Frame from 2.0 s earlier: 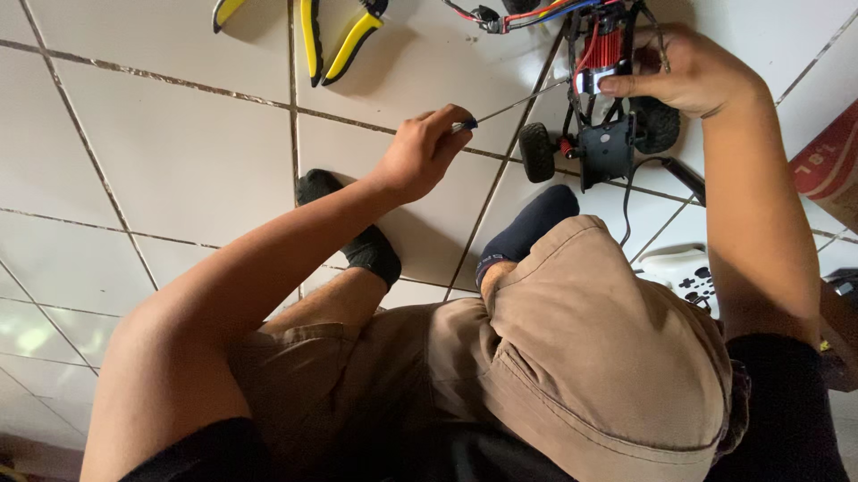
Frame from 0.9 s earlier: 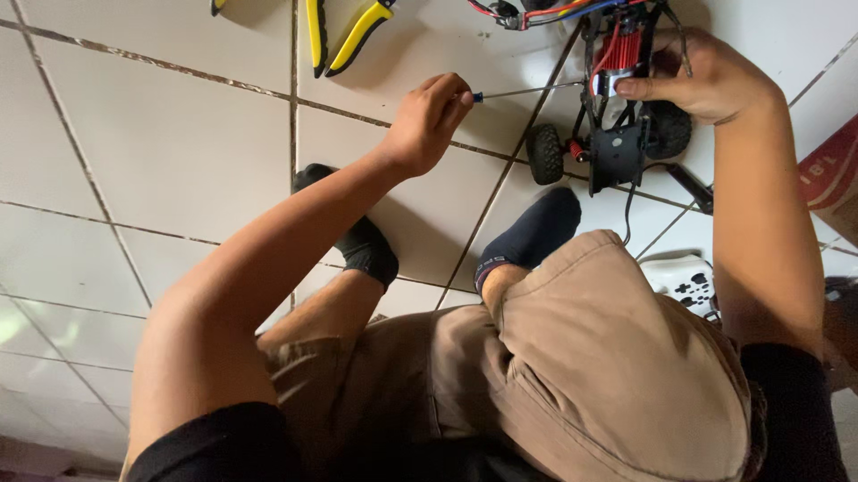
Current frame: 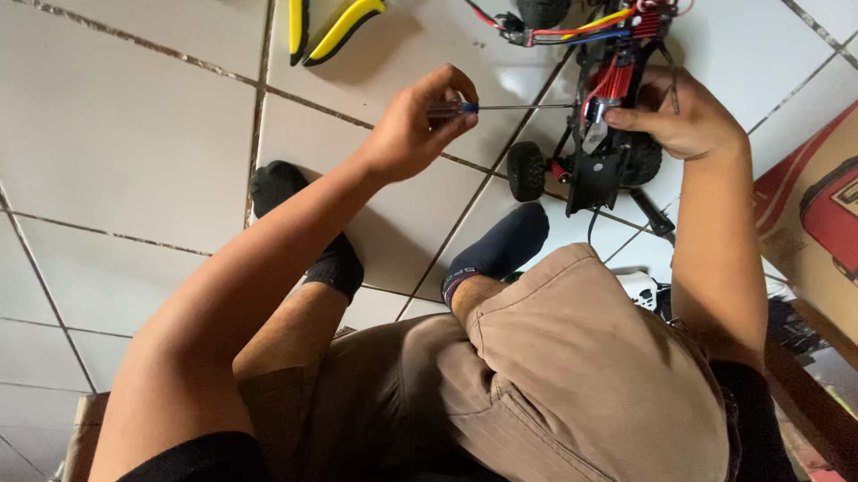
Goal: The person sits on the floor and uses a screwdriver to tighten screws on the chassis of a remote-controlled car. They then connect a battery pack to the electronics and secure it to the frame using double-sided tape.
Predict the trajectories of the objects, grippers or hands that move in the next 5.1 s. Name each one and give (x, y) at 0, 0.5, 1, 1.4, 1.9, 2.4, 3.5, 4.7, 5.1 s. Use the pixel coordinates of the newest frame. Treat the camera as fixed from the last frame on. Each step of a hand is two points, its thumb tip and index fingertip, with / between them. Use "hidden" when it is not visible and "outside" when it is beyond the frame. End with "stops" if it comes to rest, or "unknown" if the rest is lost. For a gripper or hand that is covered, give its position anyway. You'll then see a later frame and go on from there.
left hand: (476, 115)/(469, 104) (459, 112)/(454, 141) (469, 122)/(459, 127) (473, 125)/(463, 124) (489, 119)/(474, 111) (483, 125)/(470, 113) (492, 131)/(479, 125) (488, 127)/(471, 121) (489, 125)/(471, 140)

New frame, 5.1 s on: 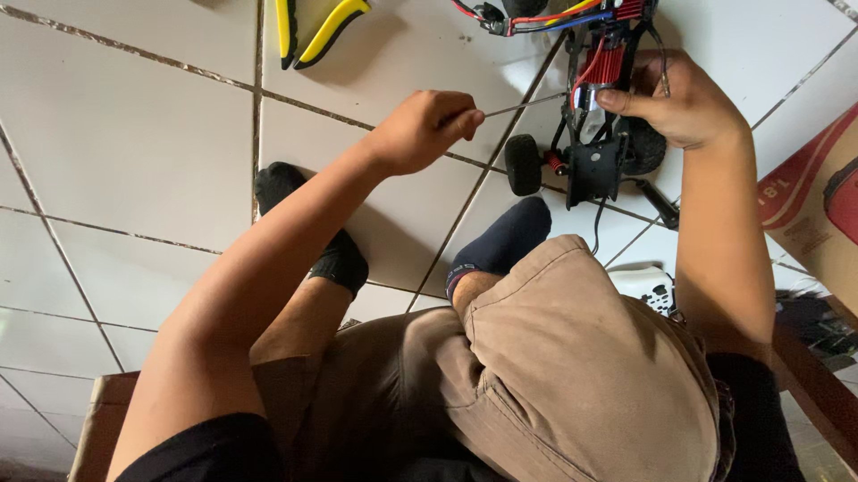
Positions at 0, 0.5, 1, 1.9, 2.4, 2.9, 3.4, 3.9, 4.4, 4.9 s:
remote-controlled car chassis: (603, 66) (605, 66) (605, 66) (616, 60) (618, 60) (623, 61) (628, 61) (627, 58) (624, 61) (618, 63)
left hand: (481, 117)/(465, 132) (488, 110)/(461, 150) (493, 121)/(463, 132) (495, 116)/(465, 143) (487, 128)/(469, 131) (481, 118)/(490, 100) (484, 111)/(477, 99) (479, 99)/(471, 101) (464, 86)/(457, 121) (478, 104)/(478, 134)
right hand: (603, 101)/(598, 82) (603, 102)/(601, 86) (603, 102)/(601, 86) (617, 94)/(616, 71) (619, 90)/(619, 67) (623, 93)/(622, 73) (626, 93)/(626, 69) (625, 90)/(628, 69) (623, 93)/(622, 71) (619, 95)/(615, 70)

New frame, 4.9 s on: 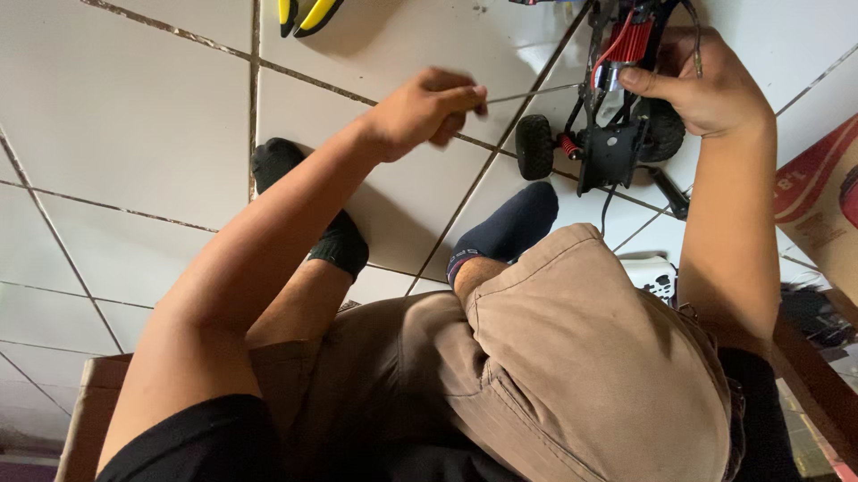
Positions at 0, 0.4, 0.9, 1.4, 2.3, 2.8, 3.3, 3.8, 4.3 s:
blue-handled screwdriver: (507, 98) (510, 99) (506, 103) (500, 98) outside outside outside outside outside
remote-controlled car chassis: (625, 50) (623, 49) (617, 49) (630, 59) (705, 51) (719, 44) (723, 37) (679, 67) (671, 68)
left hand: (485, 86)/(483, 118) (497, 105)/(463, 123) (494, 104)/(465, 120) (491, 112)/(460, 122) (486, 56)/(475, 9) (574, 53)/outside outside outside outside
right hand: (625, 82)/(621, 57) (620, 83)/(616, 63) (616, 82)/(611, 66) (621, 106)/(654, 48) (685, 133)/(716, 58) (712, 134)/(706, 66) (697, 136)/(709, 55) (637, 147)/(678, 74) (622, 148)/(668, 81)

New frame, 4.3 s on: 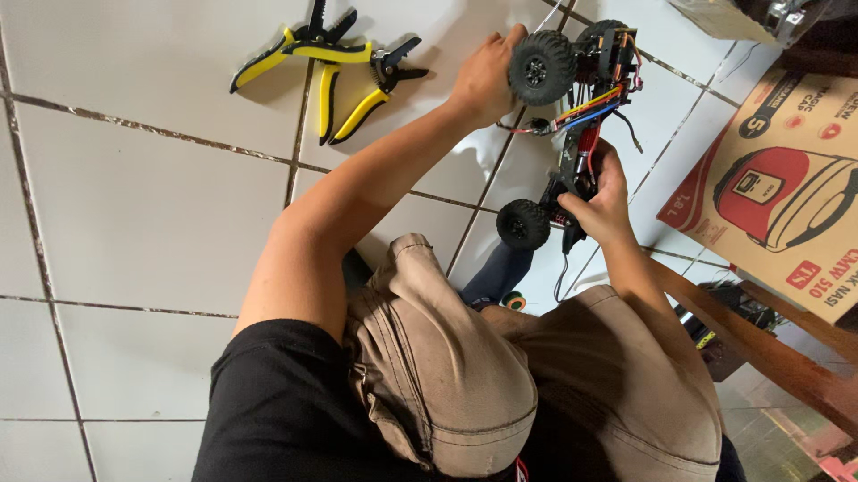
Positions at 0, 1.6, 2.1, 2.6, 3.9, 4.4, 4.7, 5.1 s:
blue-handled screwdriver: (539, 28) hidden (434, 19) outside (437, 85) (445, 118) (449, 110) (448, 64)
remote-controlled car chassis: (582, 131) (560, 132) (536, 132) (516, 124) (531, 126) (531, 126) (532, 119) (537, 113)
whitish battery pack: hidden hidden (466, 36) (459, 17) (479, 16) stops
right hand: (563, 194)/(582, 140) (534, 199)/(552, 150) (485, 171)/(531, 143) (498, 163)/(503, 139) (575, 145)/(637, 99) (566, 154)/(613, 125) (533, 165)/(532, 125) (519, 165)/(527, 113)

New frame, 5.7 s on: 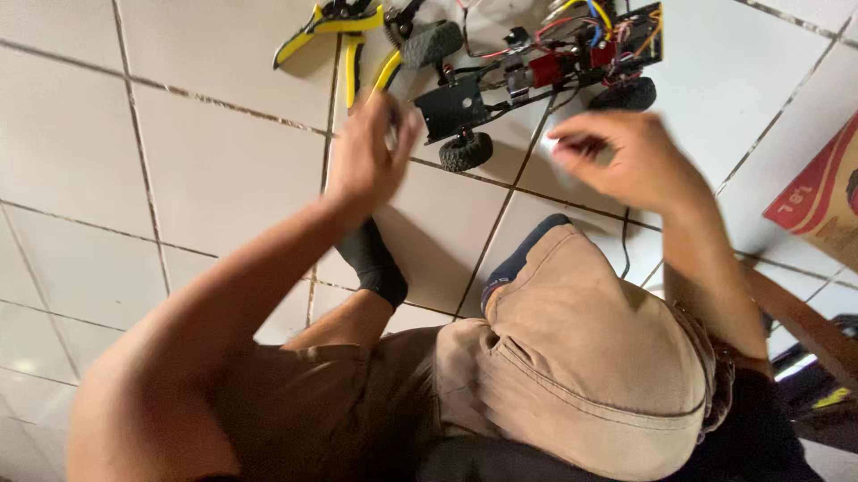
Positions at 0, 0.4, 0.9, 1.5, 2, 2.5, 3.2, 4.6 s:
blue-handled screwdriver: (393, 123) (482, 177) (489, 162) (479, 147) (471, 142) (464, 138) (472, 144) (452, 136)
remote-controlled car chassis: (543, 72) (511, 73) (505, 59) (494, 47) (493, 43) (486, 40) (487, 42) (478, 42)
left hand: (415, 121)/(395, 111) (477, 197)/(479, 203) (484, 183)/(493, 188) (476, 162)/(486, 165) (472, 158)/(472, 153) (465, 156)/(465, 150) (470, 157)/(473, 154) (455, 157)/(450, 149)
right hand: (561, 155)/(556, 133) (513, 96)/(475, 52) (500, 80)/(475, 38) (480, 72)/(456, 14) (481, 65)/(468, 21) (477, 66)/(457, 15) (476, 68)/(457, 14) (465, 67)/(446, 19)

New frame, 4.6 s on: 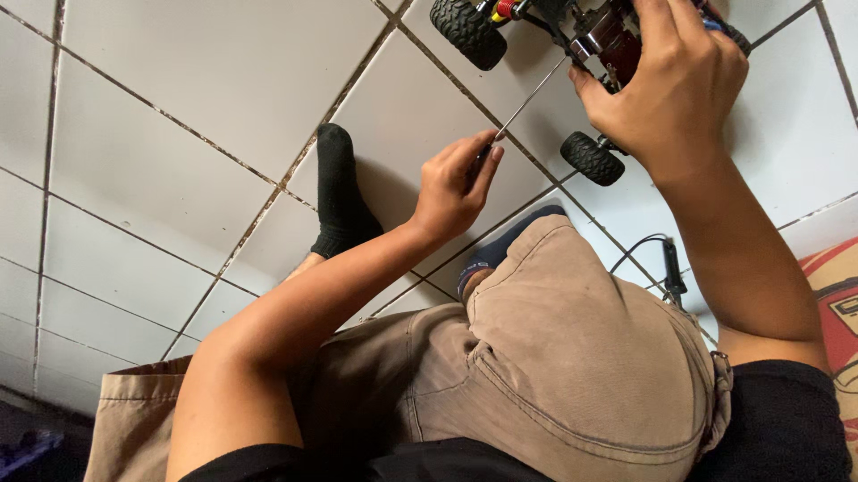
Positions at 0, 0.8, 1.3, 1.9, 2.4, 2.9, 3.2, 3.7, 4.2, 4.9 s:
blue-handled screwdriver: (509, 123) (505, 125) (504, 122) (508, 118) (504, 112) (506, 111) (510, 104) (512, 119) (514, 115) (517, 109)
remote-controlled car chassis: (611, 37) (610, 37) (614, 35) (615, 34) (627, 30) (629, 32) (639, 28) stops
left hand: (500, 151)/(497, 135) (489, 149)/(493, 142) (479, 135)/(488, 155) (492, 128)/(490, 160) (481, 130)/(487, 128) (499, 126)/(493, 146) (503, 122)/(488, 129) (507, 128)/(499, 152) (499, 115)/(501, 158) (506, 119)/(500, 143)
right hand: (588, 65)/(632, 4) (594, 68)/(630, 2) (598, 69)/outside (595, 67)/outside (604, 66)/outside (603, 62)/(645, 10) (611, 59)/(649, 14) (608, 60)/(646, 12) (607, 58)/(646, 9) (611, 54)/(652, 6)

